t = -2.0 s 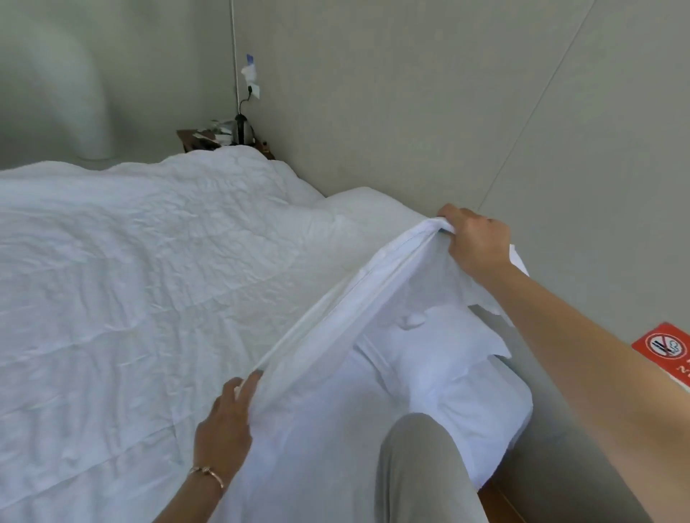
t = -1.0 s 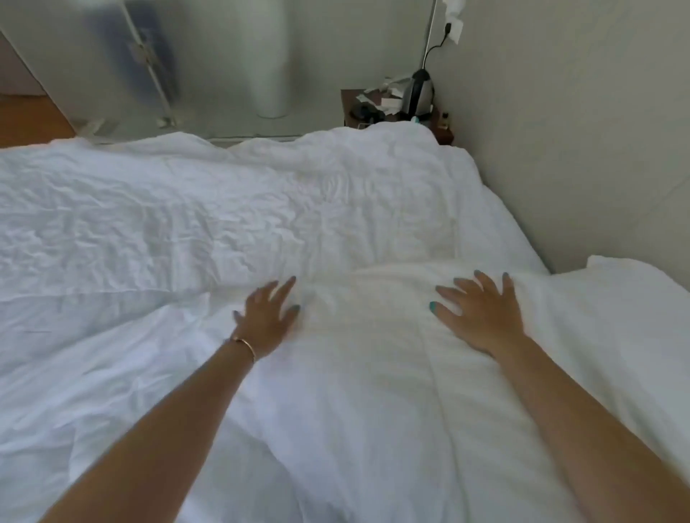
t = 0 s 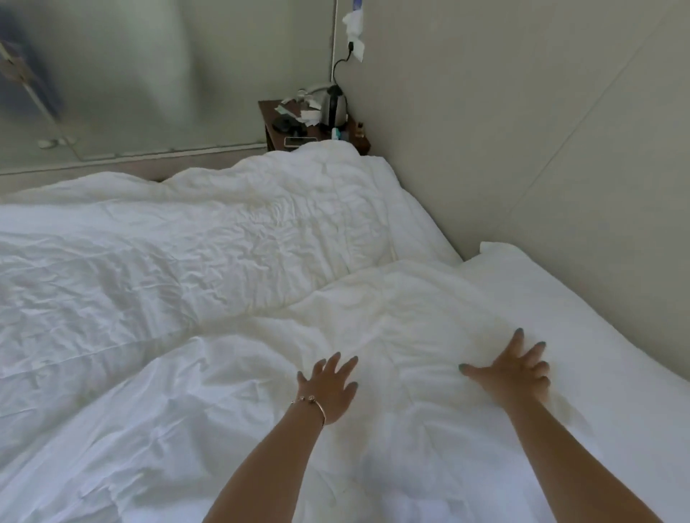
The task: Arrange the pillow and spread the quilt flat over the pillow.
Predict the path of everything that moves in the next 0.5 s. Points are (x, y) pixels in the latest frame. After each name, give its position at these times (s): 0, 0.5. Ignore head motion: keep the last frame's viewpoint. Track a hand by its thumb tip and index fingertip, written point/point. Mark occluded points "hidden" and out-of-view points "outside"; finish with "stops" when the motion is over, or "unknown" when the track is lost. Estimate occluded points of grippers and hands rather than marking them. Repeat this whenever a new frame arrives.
white quilt: (226, 334) (235, 300)
left hand: (355, 382)/(356, 354) (426, 345)/(427, 313)
right hand: (463, 363)/(527, 332) (455, 401)/(421, 380)

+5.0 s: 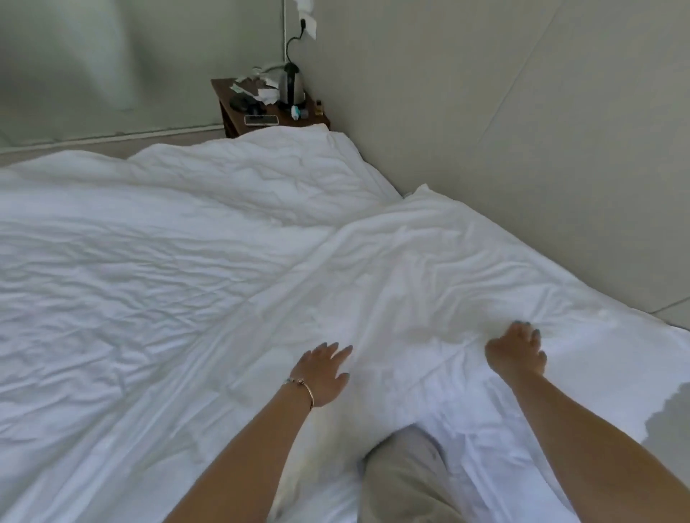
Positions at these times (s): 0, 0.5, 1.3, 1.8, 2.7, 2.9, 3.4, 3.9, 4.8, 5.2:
white quilt: (216, 313) (216, 313) (138, 309) (170, 297) (211, 286) (211, 285) (208, 273) (248, 255) (291, 251) (284, 249)
left hand: (346, 370)/(349, 343) (132, 433)/(108, 406) (0, 314)/outside (167, 340)/(133, 329) (244, 322)/(236, 296) (225, 369)/(223, 341) (227, 349)/(224, 358) (320, 270)/(305, 248) (375, 249)/(347, 236) (376, 246)/(347, 239)
right hand: (501, 345)/(522, 322) (239, 358)/(237, 331) (214, 258)/(225, 234) (201, 316)/(193, 300) (280, 308)/(280, 291) (279, 361)/(284, 342) (291, 321)/(301, 309) (338, 245)/(337, 228) (371, 226)/(386, 199) (402, 220)/(402, 205)

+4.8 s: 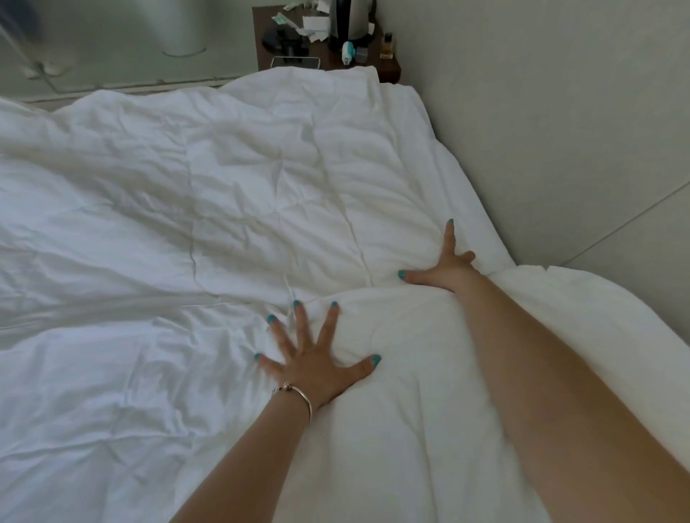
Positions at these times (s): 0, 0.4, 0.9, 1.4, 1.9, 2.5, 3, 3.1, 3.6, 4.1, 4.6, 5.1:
white quilt: (237, 302) (226, 294) (180, 324) outside outside outside outside outside outside outside outside outside
left hand: (378, 357)/(332, 303) (380, 353)/(333, 307) (277, 426)/(279, 382) outside outside outside outside outside outside outside outside outside
right hand: (399, 280)/(448, 224) (472, 275)/(482, 240) (308, 364)/(307, 324) outside outside outside outside outside outside outside outside outside

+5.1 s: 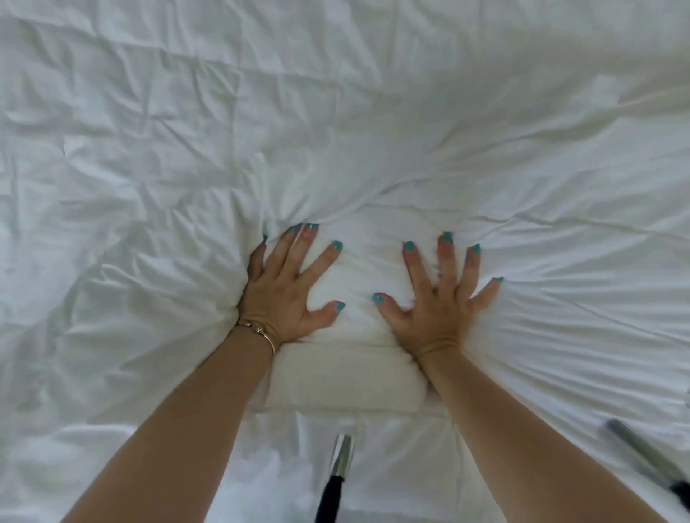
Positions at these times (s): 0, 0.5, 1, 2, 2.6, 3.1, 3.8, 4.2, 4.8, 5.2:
white quilt: (367, 173) (373, 169) (388, 226) (257, 46) outside outside (474, 43) (643, 94) (689, 127) (669, 123)
left hand: (340, 291)/(332, 236) (336, 294)/(330, 238) (192, 466)/(185, 421) (119, 189)/(91, 101) outside (99, 48)/outside (359, 236)/(357, 178) (642, 104)/(653, 42) (632, 169)/(619, 163) (643, 103)/(633, 88)
right hand: (378, 289)/(412, 238) (378, 283)/(413, 240) (243, 399)/(256, 324) (219, 200)/(219, 107) outside (189, 105)/(201, 39) (424, 265)/(445, 218) outside outside outside

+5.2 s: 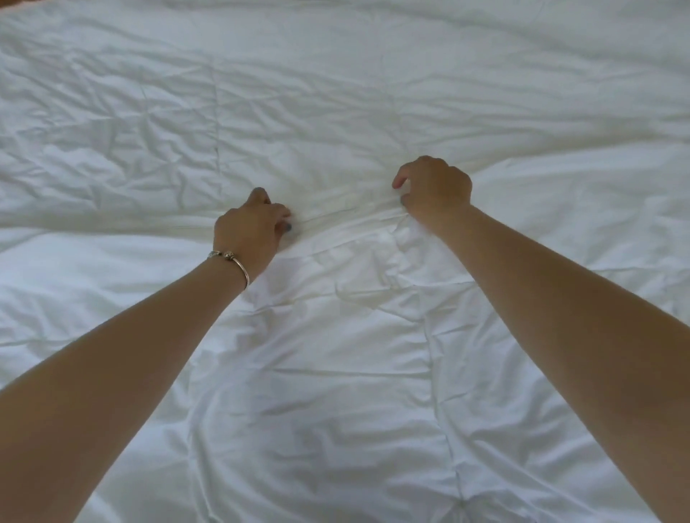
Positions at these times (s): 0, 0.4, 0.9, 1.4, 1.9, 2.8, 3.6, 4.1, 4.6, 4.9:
white quilt: (345, 216) (335, 196) (335, 197) (299, 200) (117, 232) (87, 275) outside outside (250, 296) (460, 263)
left hand: (284, 219)/(285, 211) (260, 163)/(258, 151) (355, 222)/(331, 191) (258, 248)/(230, 216) outside outside outside outside outside/(256, 480) (496, 466)/(479, 405)
right hand: (415, 196)/(399, 187) (407, 143)/(410, 135) (379, 216)/(376, 188) (381, 207)/(378, 178) (153, 285)/(175, 251) outside outside outside outside/(337, 462) (550, 468)/(561, 400)

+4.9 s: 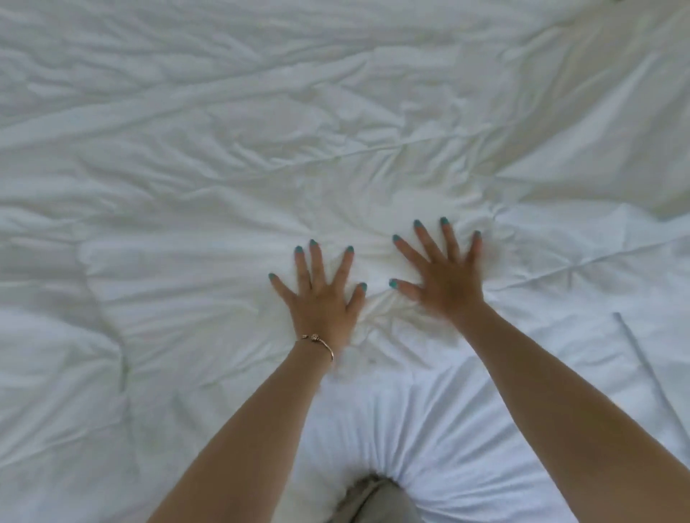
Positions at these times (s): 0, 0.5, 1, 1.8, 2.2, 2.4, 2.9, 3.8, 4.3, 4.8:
white quilt: (323, 151) (353, 203) (353, 203) (353, 203) (418, 151) (451, 138) (444, 126) (258, 199) stops
left hand: (361, 287)/(347, 251) (385, 280)/(370, 239) (377, 279)/(362, 244) (444, 286)/(417, 261) outside outside outside (484, 431)/(453, 402) outside outside
right hand: (395, 279)/(401, 236) (408, 281)/(409, 230) (401, 276)/(408, 231) (478, 271)/(465, 233) outside outside outside (582, 340)/(561, 314) outside outside

